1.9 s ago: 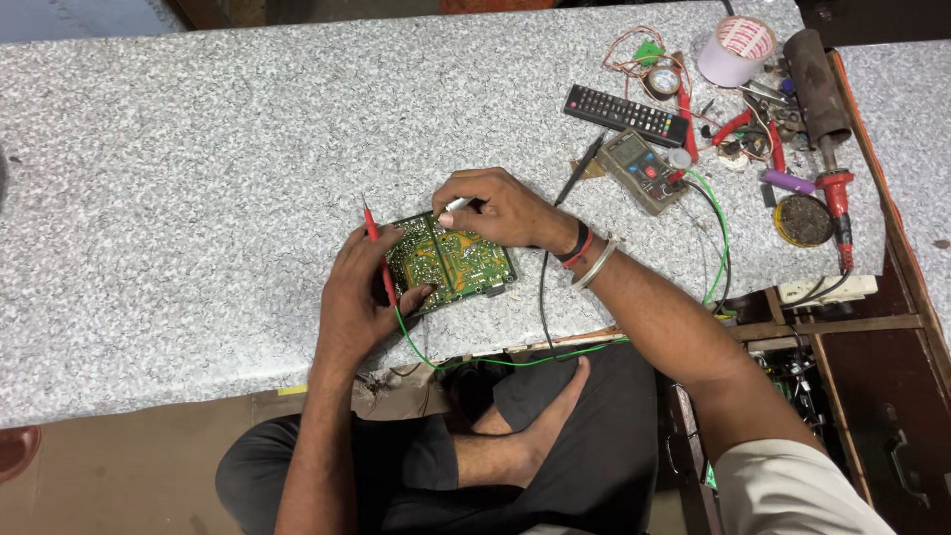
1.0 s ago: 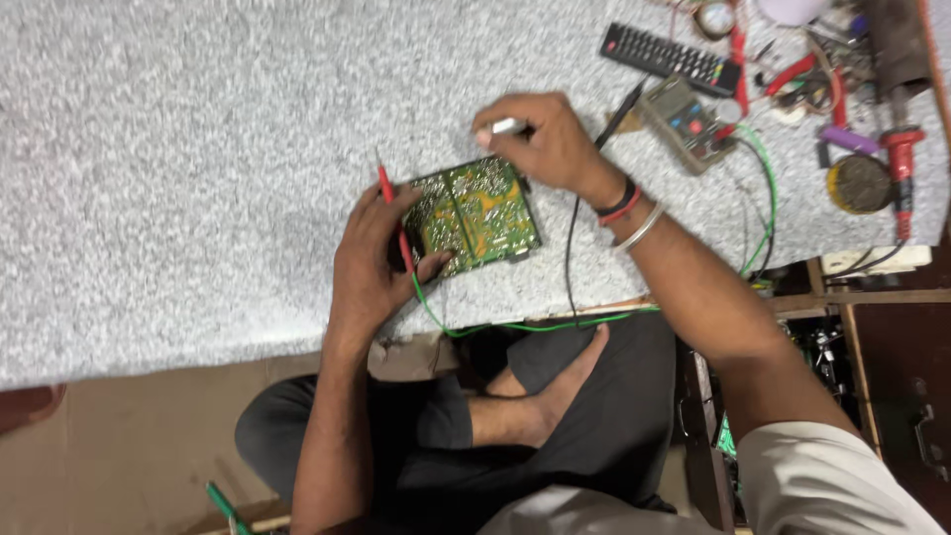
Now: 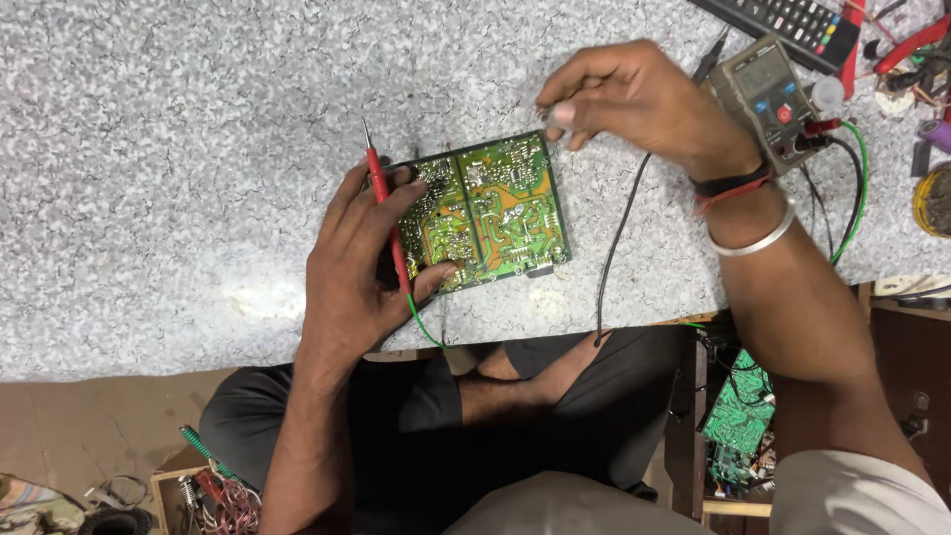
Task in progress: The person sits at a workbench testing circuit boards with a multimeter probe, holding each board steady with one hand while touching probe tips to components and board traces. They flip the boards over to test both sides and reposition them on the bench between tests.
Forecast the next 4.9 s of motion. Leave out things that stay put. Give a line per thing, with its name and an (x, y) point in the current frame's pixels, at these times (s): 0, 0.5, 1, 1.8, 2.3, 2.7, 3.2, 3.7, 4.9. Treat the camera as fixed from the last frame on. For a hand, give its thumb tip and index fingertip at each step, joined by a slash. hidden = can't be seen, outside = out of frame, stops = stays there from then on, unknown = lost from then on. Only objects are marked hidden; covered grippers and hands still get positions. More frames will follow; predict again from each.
green and brown circuit board: (478, 213) (472, 209) (452, 171) (454, 166) (457, 176) (456, 183) (457, 190) (456, 195) (455, 199)
red multimeter probe with green lead: (388, 213) (369, 209) (335, 166) (344, 164) (346, 164) (349, 170) (352, 178) (352, 183) (353, 188)
small silver metal cylinder: (559, 119) (566, 130) (555, 71) (555, 81) (557, 136) (555, 154) (554, 157) (553, 165) (551, 172)
left hand: (459, 271)/(418, 184) (456, 273)/(401, 176) (435, 241)/(374, 135) (440, 240)/(383, 129) (438, 239)/(375, 132) (439, 244)/(378, 139) (441, 248)/(382, 144) (440, 251)/(381, 151) (440, 257)/(380, 156)
right hand: (559, 123)/(543, 104) (567, 153)/(551, 121) (565, 97)/(548, 58) (566, 105)/(550, 66) (566, 157)/(551, 129) (564, 172)/(552, 145) (565, 177)/(549, 150) (565, 184)/(549, 157) (565, 187)/(545, 159)

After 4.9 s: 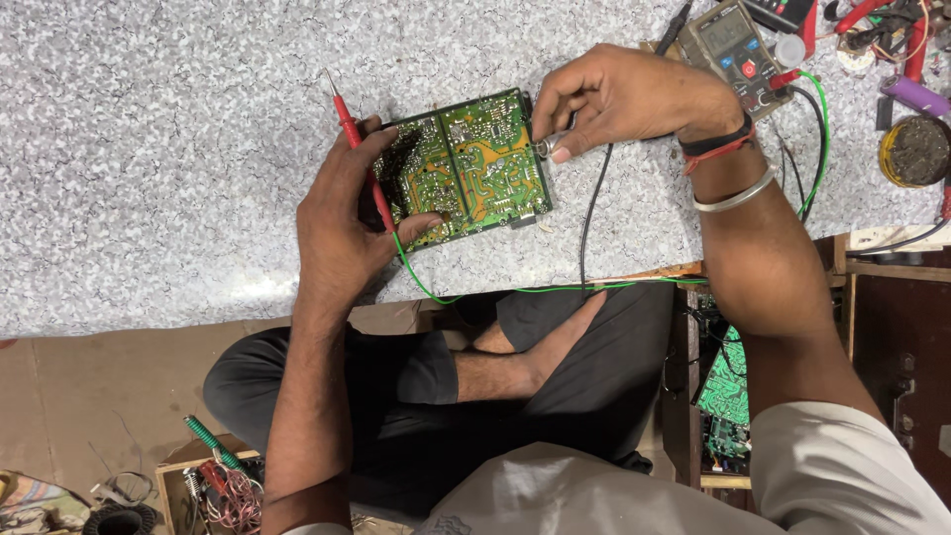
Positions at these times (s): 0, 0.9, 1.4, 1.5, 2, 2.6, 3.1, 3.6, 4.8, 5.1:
red multimeter probe with green lead: (363, 159) (364, 162) (363, 164) (362, 164) (363, 164) (361, 166) (357, 169) (343, 165) (351, 170) (353, 170)
small silver metal cylinder: (548, 147) (546, 147) (546, 148) (546, 149) (545, 149) (565, 96) (552, 114) (532, 107) (531, 112) hidden
left hand: (444, 227)/(388, 128) (446, 228)/(390, 133) (445, 229)/(389, 134) (446, 229)/(390, 134) (443, 228)/(389, 135) (433, 228)/(383, 136) (429, 227)/(381, 140) stops
right hand: (562, 161)/(543, 136) (555, 163)/(535, 139) (556, 163)/(536, 143) (555, 164)/(535, 143) (557, 162)/(539, 143) (548, 106)/(531, 112) (516, 160)/(522, 142) (497, 138)/(512, 145) (512, 140)/(519, 150) (508, 130)/(525, 144)

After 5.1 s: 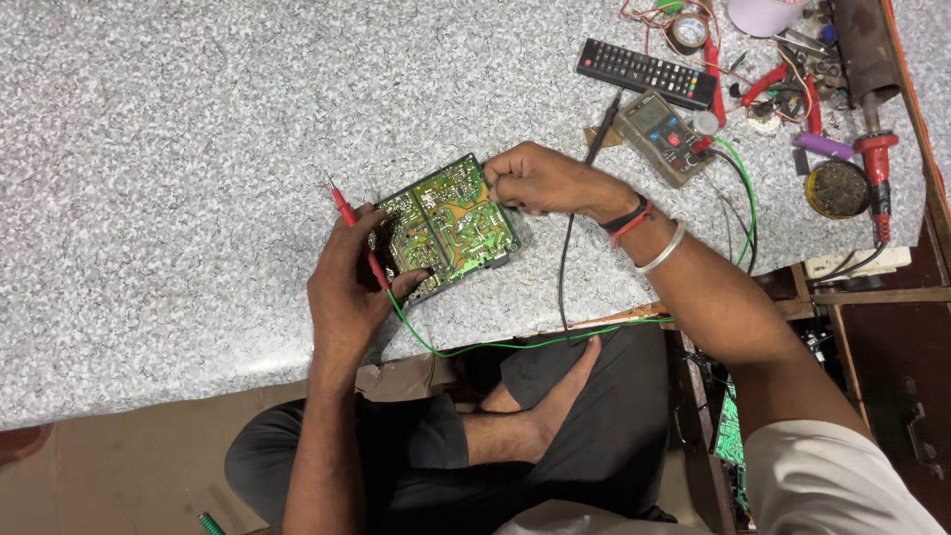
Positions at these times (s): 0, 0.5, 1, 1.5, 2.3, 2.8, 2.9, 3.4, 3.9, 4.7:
green and brown circuit board: (441, 229) (439, 228) (437, 217) (445, 214) (450, 212) (450, 213) (450, 213) (451, 213) (445, 216) (445, 219)
small silver metal cylinder: hidden hidden hidden (530, 153) (526, 163) (534, 166) (535, 166) (532, 165) (503, 151) (514, 170)
left hand: (426, 278)/(377, 211) (423, 277)/(372, 213) (406, 266)/(352, 200) (454, 307)/(384, 205) (453, 311)/(398, 208) (453, 310)/(401, 208) (453, 310)/(401, 208) (453, 311)/(402, 209) (453, 306)/(398, 208) (449, 301)/(396, 211)
right hand: (491, 196)/(506, 206) (475, 192)/(508, 204) (484, 157)/(484, 177) (495, 175)/(497, 171) (510, 180)/(501, 181) (516, 189)/(523, 181) (516, 189)/(525, 181) (516, 189)/(525, 182) (512, 167)/(490, 145) (512, 188)/(502, 166)

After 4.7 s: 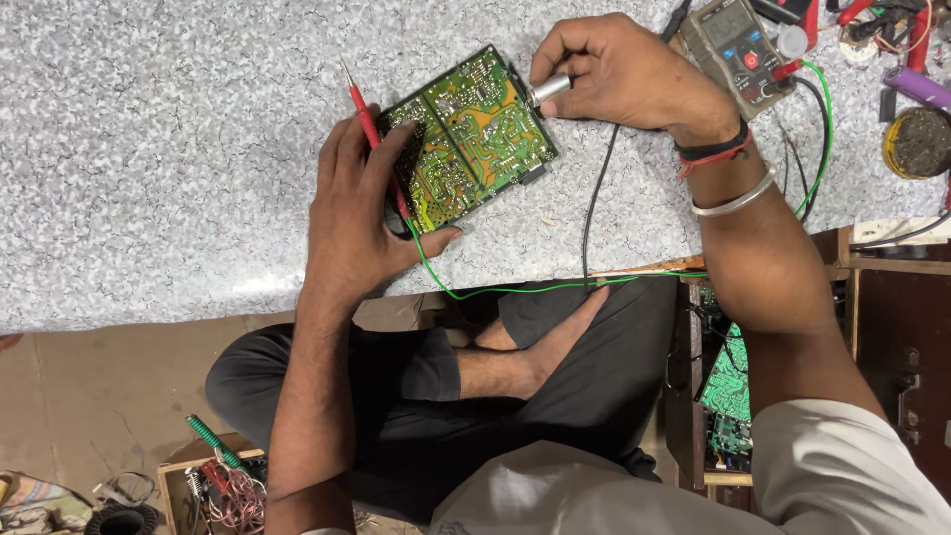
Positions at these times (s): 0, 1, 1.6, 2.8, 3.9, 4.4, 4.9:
green and brown circuit board: (464, 143) (449, 124) (465, 136) (432, 193) (435, 182) (451, 165) (451, 164)
red multimeter probe with green lead: (379, 150) (346, 144) (370, 145) (312, 216) (335, 207) (378, 157) (379, 158)
small silver metal cylinder: (550, 88) (552, 98) (561, 97) (550, 143) (543, 138) (535, 125) (521, 130)
left hand: (460, 240)/(406, 127) (450, 222)/(357, 100) (461, 242)/(386, 104) (411, 198)/(364, 172) (394, 212)/(385, 189) (421, 210)/(403, 178) (426, 215)/(404, 179)
right hand: (545, 111)/(536, 81) (542, 120)/(525, 123) (535, 127)/(528, 108) (535, 187)/(517, 175) (515, 179)/(500, 173) (501, 172)/(498, 147) (497, 179)/(502, 143)

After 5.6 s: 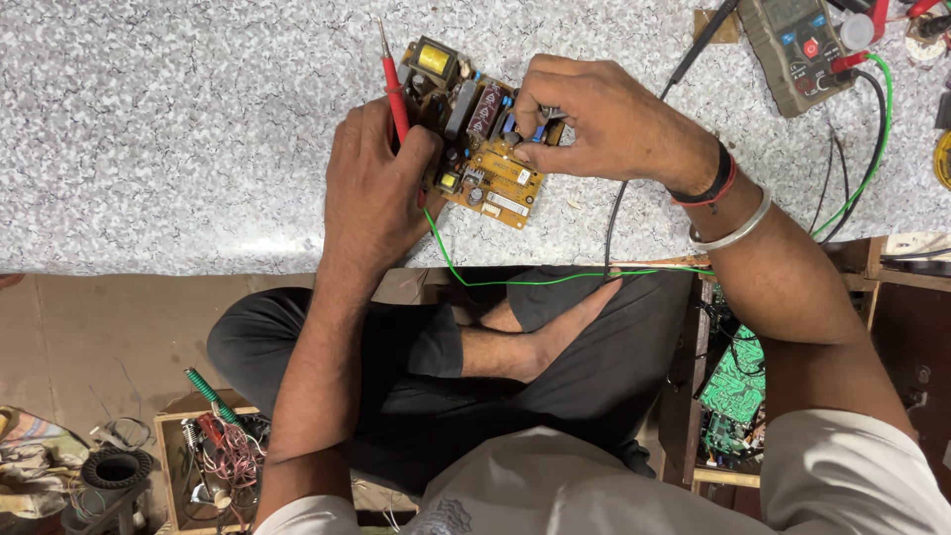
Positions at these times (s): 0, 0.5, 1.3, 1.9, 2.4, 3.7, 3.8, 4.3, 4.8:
green and brown circuit board: (477, 135) (480, 134) (489, 131) (497, 143) (500, 143) (493, 141) (494, 142) (489, 143) (487, 146)
red multimeter probe with green lead: (401, 122) (407, 119) (385, 111) (380, 117) (414, 128) (345, 90) (329, 87) (329, 96) (343, 105)
small silver metal cylinder: (553, 113) (563, 103) (589, 57) (593, 66) (593, 67) (593, 68) (593, 69) (593, 62) hidden
left hand: (445, 188)/(427, 144) (451, 182)/(430, 142) (484, 189)/(425, 122) (427, 149)/(418, 108) (467, 164)/(450, 117) (361, 99)/(360, 59) (336, 94)/(357, 63) (339, 93)/(370, 85) (371, 103)/(386, 95)
right hand: (523, 158)/(535, 126) (522, 146)/(524, 103) (535, 83)/(550, 49) (549, 96)/(547, 59) (546, 95)/(546, 59) (549, 95)/(544, 55) (552, 96)/(547, 56) (543, 120)/(534, 51) (519, 171)/(503, 75)

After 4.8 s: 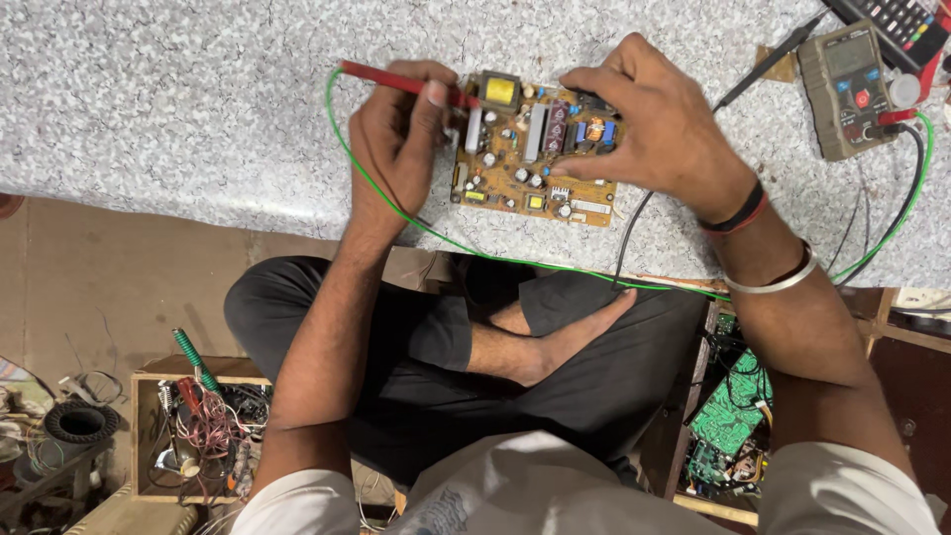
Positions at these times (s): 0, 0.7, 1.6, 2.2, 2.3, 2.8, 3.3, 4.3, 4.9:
green and brown circuit board: (538, 149) (564, 118) (566, 115) (568, 111) (572, 116) (563, 108) (562, 112) (596, 122) (588, 116)
red multimeter probe with green lead: (412, 86) (405, 96) (404, 112) (413, 108) (413, 106) (420, 107) (412, 98) (446, 87) (415, 86)
left hand: (442, 88)/(452, 84) (418, 100)/(442, 84) (423, 111)/(444, 104) (433, 113)/(442, 83) (433, 112)/(441, 81) (444, 107)/(449, 81) (434, 104)/(442, 75) (467, 108)/(471, 97) (442, 94)/(451, 76)
right hand: (564, 178)/(567, 83) (589, 142)/(599, 58) (593, 140)/(611, 50) (590, 137)/(604, 68) (592, 139)/(602, 71) (582, 131)/(601, 66) (584, 136)/(596, 69) (622, 111)/(605, 90) (640, 75)/(661, 56)

